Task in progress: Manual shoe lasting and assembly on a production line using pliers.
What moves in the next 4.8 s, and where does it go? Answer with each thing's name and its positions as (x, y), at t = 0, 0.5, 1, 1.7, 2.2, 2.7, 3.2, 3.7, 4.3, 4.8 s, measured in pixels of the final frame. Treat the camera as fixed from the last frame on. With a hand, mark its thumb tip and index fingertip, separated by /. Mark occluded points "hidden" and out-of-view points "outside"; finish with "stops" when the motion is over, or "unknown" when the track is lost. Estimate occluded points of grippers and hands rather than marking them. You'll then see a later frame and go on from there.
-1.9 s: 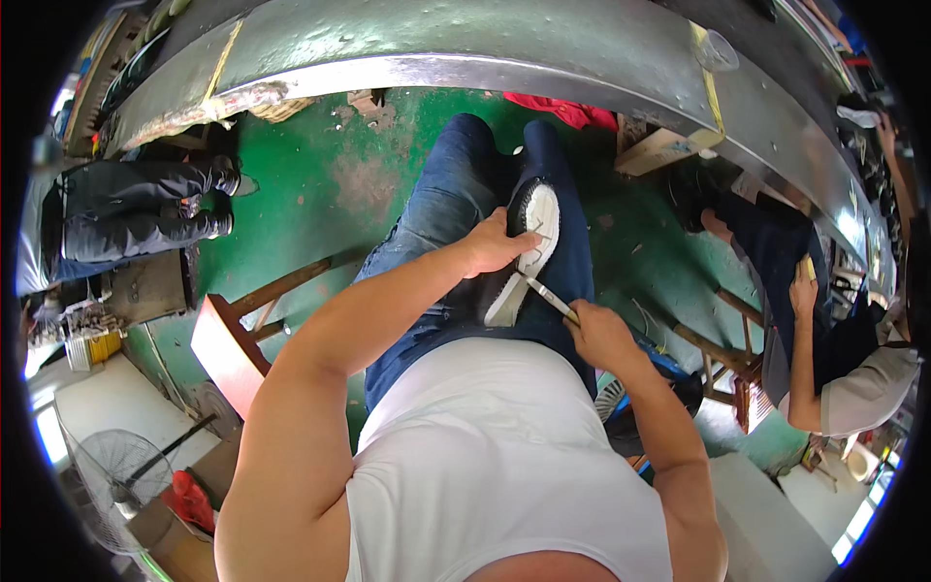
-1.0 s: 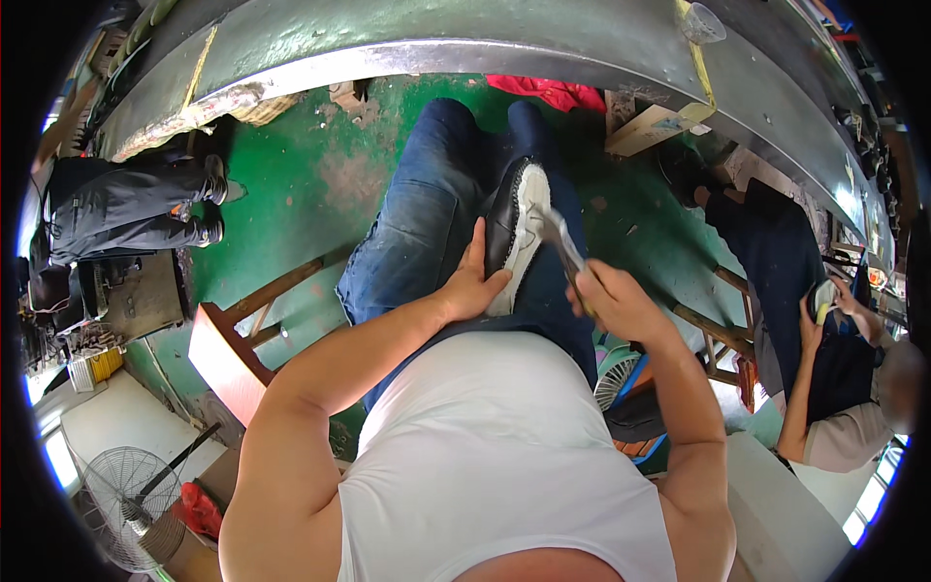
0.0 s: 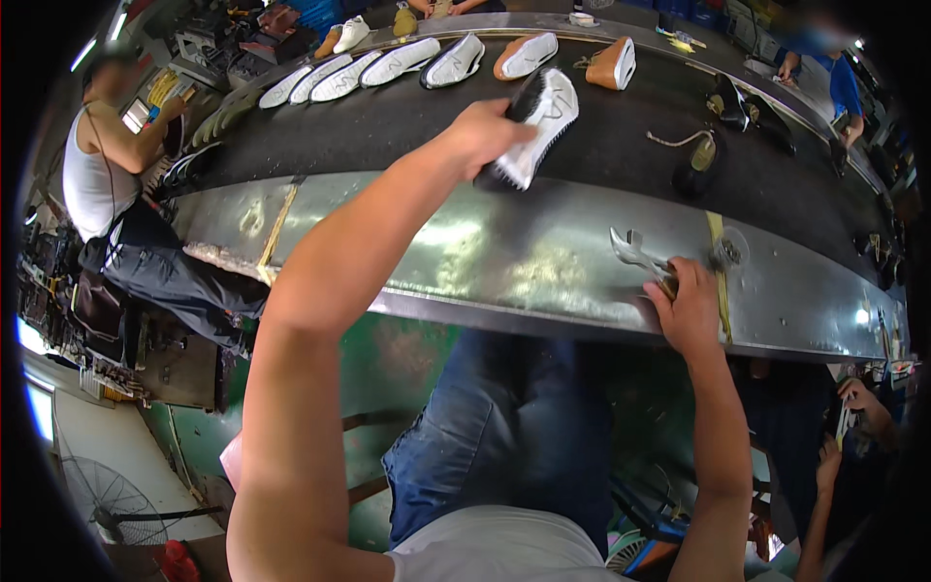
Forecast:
metal lasting pliers: (646, 263) (639, 267) (641, 290) (643, 259) (622, 405) (605, 417) (628, 398) (632, 439) (542, 424) (537, 420)
black shoe with white insole: (529, 128) (559, 123) stops
black shoe with white insole: (452, 61) (452, 61) (453, 62) (435, 301) (532, 447) (527, 454) (533, 450) (538, 428) (514, 434) (512, 430)
left hand: (539, 133)/(531, 120) (505, 86)/(503, 76) (449, 68)/(425, 76) (397, 384)/(401, 313) (525, 462)/(538, 411) (555, 462)/(560, 417) (586, 449)/(591, 399) (551, 418)/(542, 354) (498, 402)/(502, 370) (494, 392)/(493, 362)
right hand: (647, 291)/(672, 265) (645, 289)/(668, 263) (645, 309)/(667, 273) (645, 279)/(670, 256) (588, 436)/(601, 414) (604, 447)/(609, 422) (605, 427)/(616, 416) (613, 471)/(610, 452) (548, 458)/(549, 450) (548, 450)/(558, 436)

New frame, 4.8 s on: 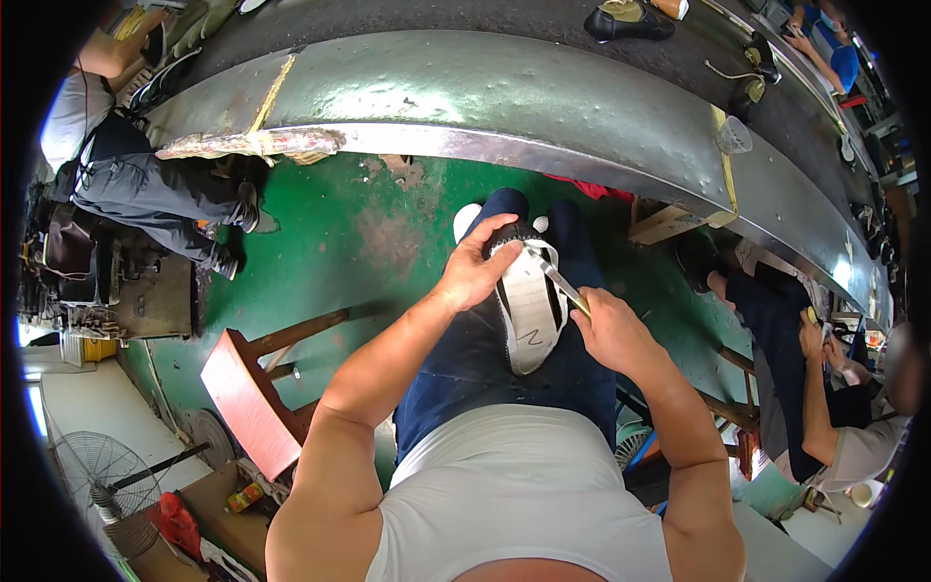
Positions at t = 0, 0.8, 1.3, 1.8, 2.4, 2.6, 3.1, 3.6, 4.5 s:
metal lasting pliers: (561, 282) (630, 250) (627, 374) (605, 284) (621, 241) (626, 246) (602, 289) (606, 302) (559, 349)
black shoe with white insole: (528, 300) (551, 289) (566, 344) (563, 336) (555, 297) (552, 301) (553, 306) (553, 311) (555, 301)
left hand: (520, 248)/(516, 220) (547, 313)/(563, 267) (544, 388)/(574, 366) (553, 382)/(575, 337) (556, 321)/(554, 265) (558, 308)/(560, 277) (548, 268)/(540, 269) (531, 329)/(548, 291) (516, 291)/(517, 285)
right hand: (575, 314)/(582, 301) (604, 290)/(601, 274) (586, 356)/(605, 338) (584, 314)/(582, 293) (584, 280)/(589, 259) (589, 275)/(597, 259) (585, 292)/(578, 303) (593, 339)/(594, 326) (571, 368)/(577, 357)

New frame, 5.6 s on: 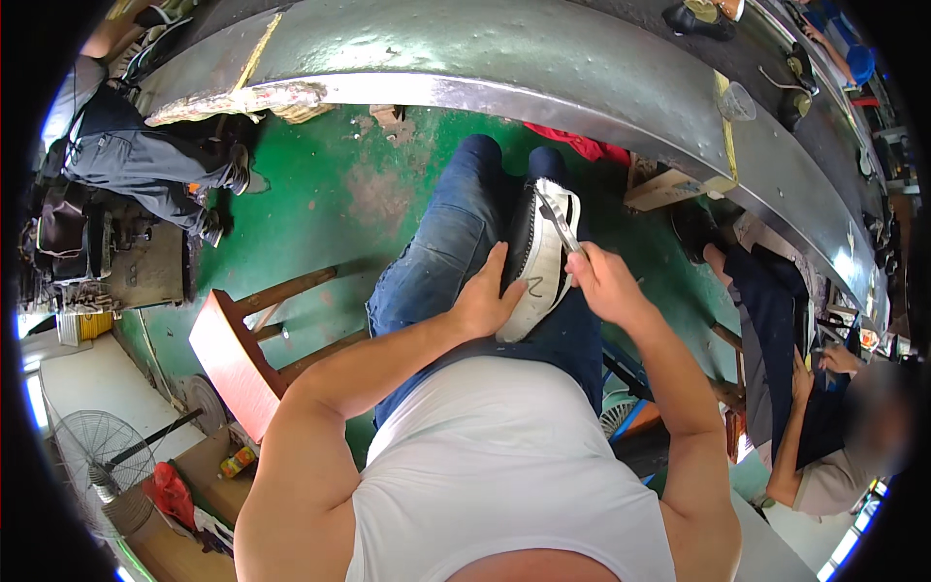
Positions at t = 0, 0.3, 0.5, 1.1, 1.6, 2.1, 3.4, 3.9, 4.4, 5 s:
metal lasting pliers: (563, 231) (588, 287) (614, 297) (583, 285) (554, 270) (561, 270) (564, 302) (540, 311) (555, 341) (546, 359)
black shoe with white insole: (537, 260) (542, 265) (569, 242) (548, 264) (532, 268) (541, 258) (540, 264) (534, 267) (546, 273) (552, 273)
left hand: (520, 285)/(504, 238) (516, 312)/(520, 243) (516, 262)/(578, 209) (526, 216)/(542, 234) (506, 232)/(521, 239) (540, 232)/(539, 223) (554, 248)/(545, 240) (530, 260)/(537, 234) (542, 273)/(527, 235) (527, 312)/(505, 252)
right hand: (567, 258)/(580, 271) (576, 319)/(577, 311) (595, 324)/(593, 315) (589, 320)/(593, 287) (563, 297)/(574, 298) (557, 291)/(552, 300) (581, 325)/(580, 298) (548, 325)/(552, 318) (568, 360)/(576, 356) (574, 374)/(577, 368)

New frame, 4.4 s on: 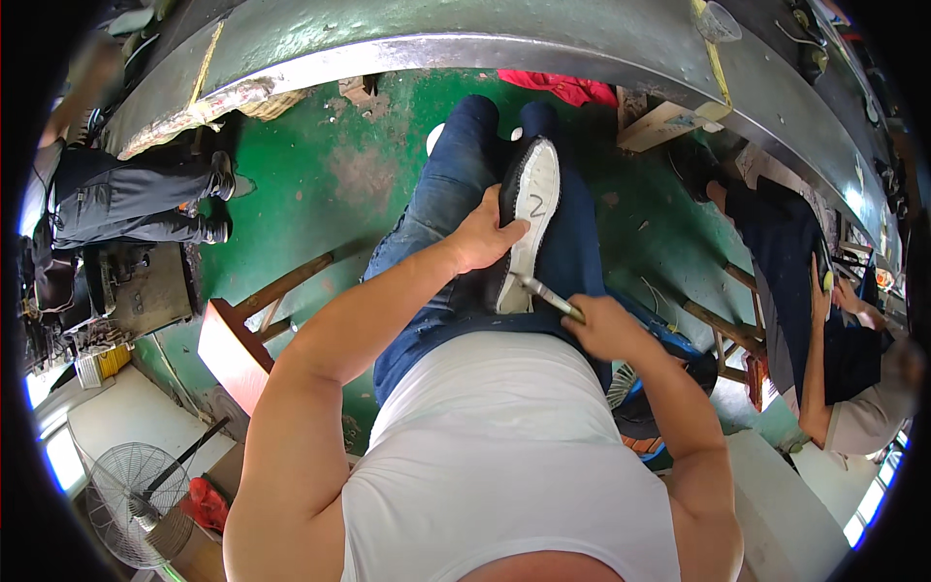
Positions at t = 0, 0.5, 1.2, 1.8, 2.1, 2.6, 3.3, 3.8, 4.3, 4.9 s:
metal lasting pliers: (551, 297) (545, 317) (615, 104) (598, 3) (604, 11) (588, 9) (591, 0) (577, 196) (595, 195) (618, 212)
black shoe with white insole: (525, 226) (532, 225) (443, 66) outside outside stops
black shoe with white insole: hidden hidden outside outside outside outside outside (498, 264) (505, 254) (490, 217)
left hand: (526, 226)/(507, 188) (517, 270)/(486, 210) (357, 184)/(366, 119) outside outside outside outside (494, 281)/(489, 227) (540, 225)/(527, 216) (512, 163)/(502, 110)
right hand: (568, 317)/(577, 310) (576, 330)/(580, 323) (622, 136)/(649, 121) (612, 27)/(633, 11) (615, 32)/(636, 18) (610, 35)/(631, 15) (601, 16)/(620, 6) (571, 219)/(588, 199) (589, 232)/(596, 210) (604, 254)/(599, 230)

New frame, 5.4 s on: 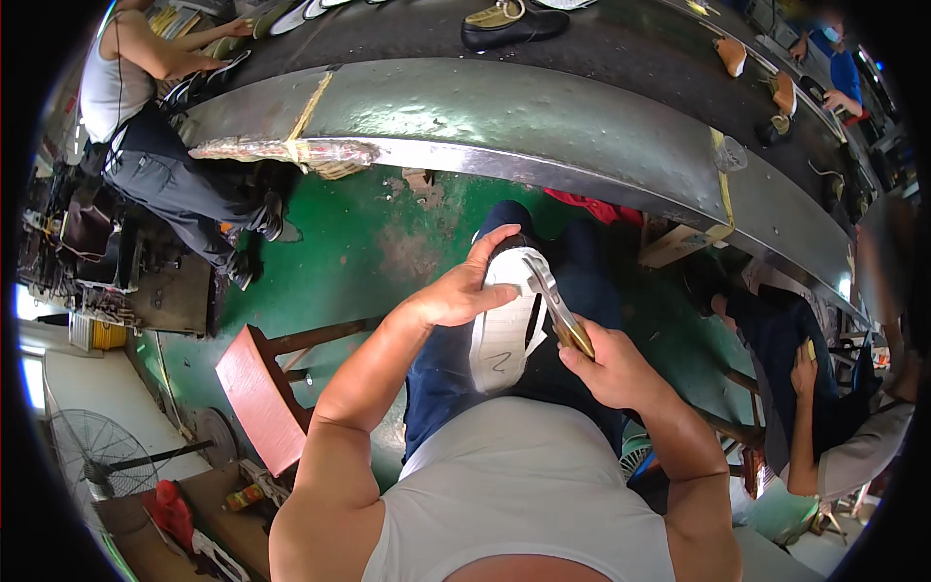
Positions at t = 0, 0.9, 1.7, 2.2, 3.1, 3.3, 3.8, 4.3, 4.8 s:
metal lasting pliers: (560, 310) (554, 298) (545, 275) (552, 284) hidden hidden hidden (584, 372) (584, 372)
black shoe with white insole: (508, 314) (513, 307) (503, 305) (510, 310) (576, 335) (569, 348) (570, 347) (584, 319) (577, 280)
left hand: (510, 291)/(515, 228) (531, 286)/(529, 227) (500, 237)/(504, 218) (509, 235)/(512, 221) (565, 361)/(579, 287) (567, 315)/(577, 296) (558, 290)/(579, 304) (568, 256)/(590, 283) (557, 325)/(557, 252)
right hand: (564, 353)/(557, 333) (558, 322)/(545, 323) (544, 302)/(544, 291) (526, 313)/(549, 301) (589, 313)/(565, 321) (580, 325)/(564, 336) (588, 334)/(571, 355) (584, 354)/(600, 278) (580, 312)/(597, 244)

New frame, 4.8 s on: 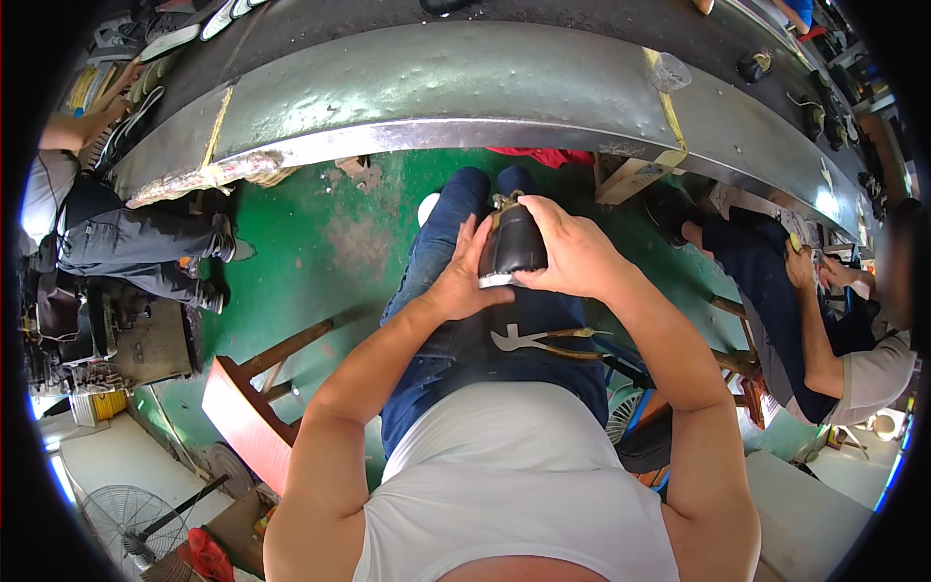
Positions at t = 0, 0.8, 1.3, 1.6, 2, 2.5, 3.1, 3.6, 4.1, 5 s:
metal lasting pliers: (543, 340) (590, 316) (535, 311) (521, 308) (533, 315) (519, 319) (559, 251) (537, 267) (587, 303) (553, 278)
black shoe with white insole: (512, 243) (511, 287) (513, 290) (513, 290) (521, 290) (515, 287) (513, 285) (514, 287) (500, 254) (522, 284)
left hand: (508, 292)/(490, 215) (498, 262)/(489, 267) (494, 327)/(496, 275) (498, 333)/(490, 277) (504, 341)/(492, 274) (472, 271)/(483, 273) (509, 293)/(513, 252) (492, 308)/(473, 284) (477, 276)/(461, 199) (512, 270)/(499, 276)
right hand: (523, 276)/(528, 199) (588, 352)/(583, 341) (561, 332)/(555, 297) (564, 318)/(555, 299) (553, 338)/(554, 324) (542, 343)/(541, 316) (563, 284)/(565, 279) (545, 298)/(549, 297) (577, 326)/(570, 319) (567, 311)/(569, 311)

